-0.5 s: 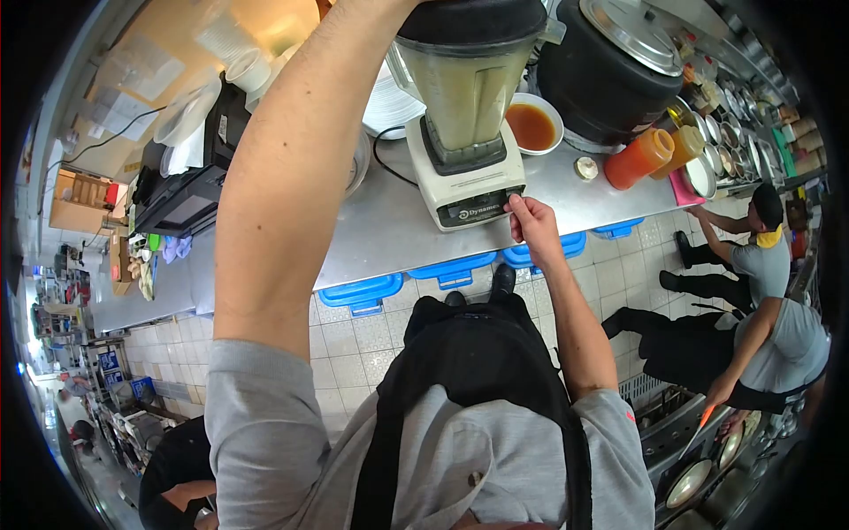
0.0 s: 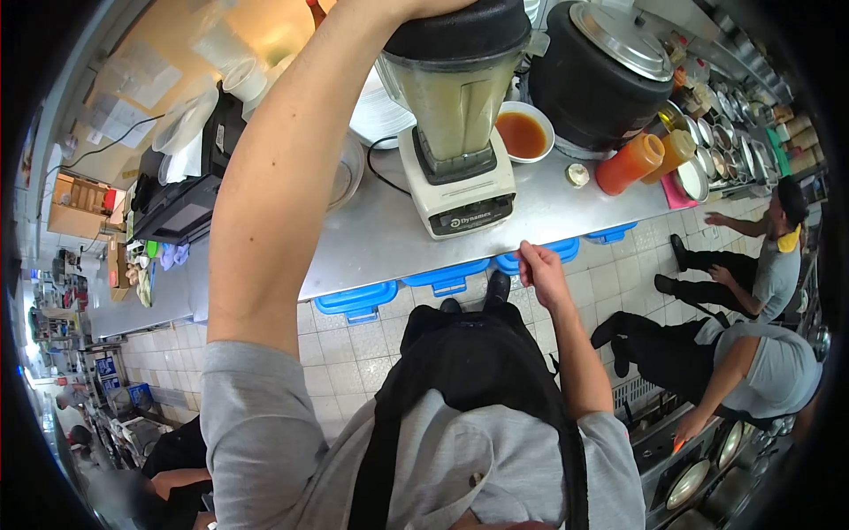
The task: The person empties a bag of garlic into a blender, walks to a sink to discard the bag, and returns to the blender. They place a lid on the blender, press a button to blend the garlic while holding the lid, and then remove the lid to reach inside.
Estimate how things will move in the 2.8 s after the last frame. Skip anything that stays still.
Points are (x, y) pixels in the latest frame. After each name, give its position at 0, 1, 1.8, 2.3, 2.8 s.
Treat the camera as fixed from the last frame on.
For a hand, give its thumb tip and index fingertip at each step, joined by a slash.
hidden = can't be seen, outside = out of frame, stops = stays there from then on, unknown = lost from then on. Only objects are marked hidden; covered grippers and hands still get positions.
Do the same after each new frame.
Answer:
black round blender lid: (454, 24) outside outside outside outside
left hand: outside (535, 25)/outside outside outside (504, 8)/outside
right hand: (524, 243)/(515, 258) (561, 212)/(559, 224) (600, 148)/(598, 154) (563, 67)/(560, 56) (574, 179)/(569, 176)

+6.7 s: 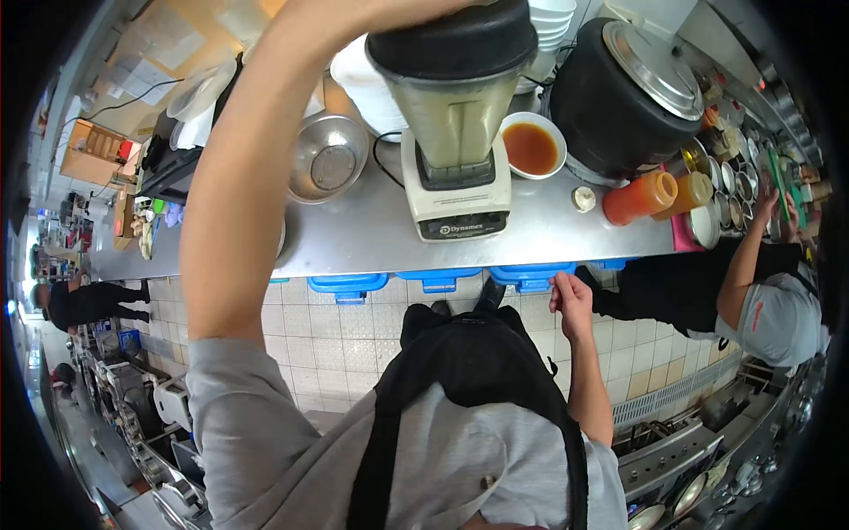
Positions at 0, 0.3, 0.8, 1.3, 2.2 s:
black round blender lid: hidden (488, 12) outside outside (272, 129)

